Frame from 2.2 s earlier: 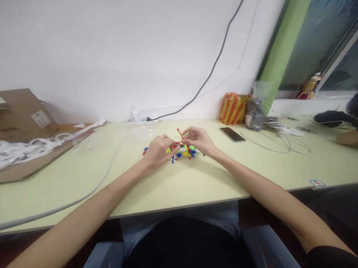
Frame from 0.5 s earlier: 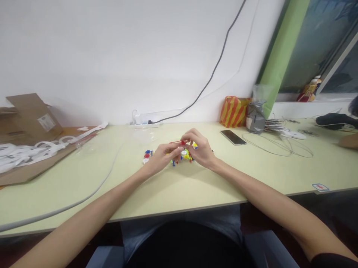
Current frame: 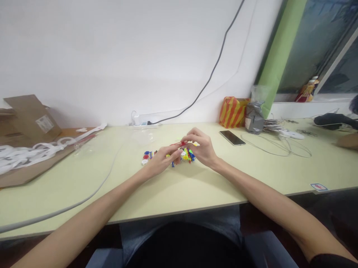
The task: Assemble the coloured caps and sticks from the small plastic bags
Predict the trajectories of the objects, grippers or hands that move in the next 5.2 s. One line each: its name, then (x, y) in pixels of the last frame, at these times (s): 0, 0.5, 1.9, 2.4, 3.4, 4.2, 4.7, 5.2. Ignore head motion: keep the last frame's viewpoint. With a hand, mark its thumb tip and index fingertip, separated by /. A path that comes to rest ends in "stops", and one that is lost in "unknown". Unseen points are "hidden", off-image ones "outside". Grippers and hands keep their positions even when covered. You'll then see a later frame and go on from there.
red stick: (179, 144) (178, 143) (178, 142) (184, 139) hidden (186, 138) stops
left hand: (182, 151)/(181, 163) (180, 147)/(179, 161) (169, 142)/(172, 144) (168, 144)/(171, 147) (180, 150)/(179, 145) (179, 152)/(171, 156) stops
right hand: (187, 142)/(182, 144) (182, 146)/(178, 144) (185, 143)/(182, 143) (193, 142)/(190, 142) (178, 147)/(179, 147) (205, 152)/(203, 151) stops

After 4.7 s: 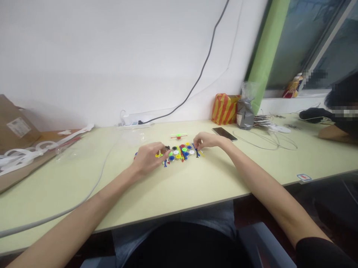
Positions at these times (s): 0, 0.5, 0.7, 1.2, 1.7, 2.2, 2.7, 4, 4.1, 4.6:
black stick: (197, 150) (197, 151) (197, 150) (196, 139) (167, 141) (165, 142) (164, 145) (164, 148) stops
left hand: (170, 151)/(163, 156) (170, 152)/(163, 156) (171, 153)/(163, 157) (170, 152)/(165, 157) (172, 152)/(166, 158) (171, 151)/(166, 157) (170, 151)/(167, 155) (174, 152)/(172, 157) (174, 152)/(172, 157) (175, 154)/(171, 160)
right hand: (199, 150)/(197, 150) (200, 151)/(196, 151) (199, 152)/(195, 152) (194, 142)/(194, 143) (170, 149)/(173, 146) (170, 146)/(171, 145) (171, 145)/(171, 148) (172, 149)/(170, 149) stops

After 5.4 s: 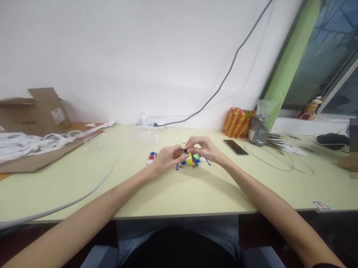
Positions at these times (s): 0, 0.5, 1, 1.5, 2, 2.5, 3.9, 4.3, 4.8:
black stick: (184, 150) (187, 146) (186, 142) (191, 141) stops
black cap: (186, 150) (191, 146) (188, 142) (192, 142) stops
yellow stick: (213, 162) (213, 162) (213, 162) (213, 162) (213, 162) hidden (208, 149) (193, 148) (187, 152)
left hand: (188, 157)/(184, 157) (176, 145)/(180, 145) (178, 148)/(181, 147) (177, 150)/(181, 147) (178, 150)/(182, 147) (186, 154)/(185, 151) (186, 156)/(180, 160) stops
right hand: (186, 151)/(186, 151) (192, 147)/(191, 147) (191, 142)/(191, 143) (200, 148)/(199, 150) (201, 149)/(200, 150) (185, 151)/(185, 153) (206, 146)/(206, 147) (191, 151)/(193, 152) (186, 154)/(188, 153)

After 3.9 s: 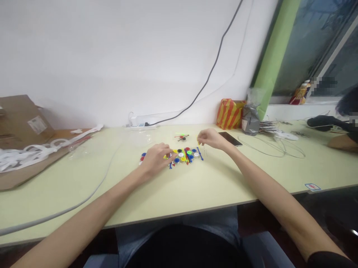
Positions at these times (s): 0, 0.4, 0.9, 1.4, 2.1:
yellow stick: (201, 144) (184, 146) (178, 150) stops
right hand: (199, 142)/(199, 143) (182, 149)/(185, 150) (177, 153)/(179, 151) (178, 153)/(177, 149) (182, 149)/(179, 150)

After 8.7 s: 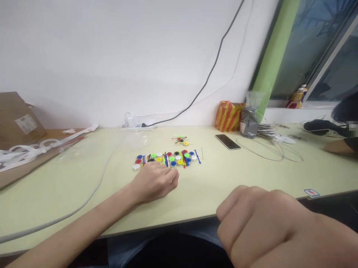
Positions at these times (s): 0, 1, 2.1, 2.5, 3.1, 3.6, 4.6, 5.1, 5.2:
blue stick: (197, 156) (197, 156) (197, 156) (197, 156) (197, 156) (196, 158) (176, 146) (172, 151) (171, 151)
left hand: (176, 173)/(168, 182) (173, 155)/(168, 158) (174, 157)/(171, 164) (180, 154)/(179, 147) (179, 156)/(176, 156) (179, 157)/(176, 155) (180, 158)/(175, 160) (181, 154)/(179, 161) (181, 151)/(178, 167)

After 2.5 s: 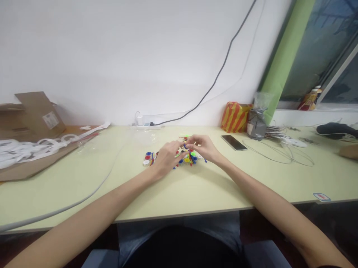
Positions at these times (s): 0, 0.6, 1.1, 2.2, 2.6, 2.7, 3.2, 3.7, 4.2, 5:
blue stick: (205, 159) (205, 159) (203, 156) (186, 142) (183, 146) (183, 146) (183, 145) (185, 145) (179, 145) (183, 141)
blue cap: hidden (184, 150) (184, 151) (185, 151) (185, 148) (186, 146) (187, 146) (187, 146) (183, 147) (187, 142)
left hand: (187, 152)/(187, 145) (186, 154)/(183, 154) (186, 155)/(183, 153) (187, 155)/(182, 157) (188, 152)/(186, 158) (189, 149)/(185, 163) (189, 149)/(188, 164) (187, 146)/(186, 160) (188, 152)/(186, 155) (174, 146)/(179, 137)
right hand: (186, 145)/(187, 146) (206, 155)/(205, 156) (204, 153)/(202, 155) (187, 148)/(187, 143) (187, 148)/(187, 148) (188, 146)/(186, 146) (188, 147)/(187, 145) (187, 147)/(184, 145) (185, 148)/(185, 149) (188, 140)/(188, 139)

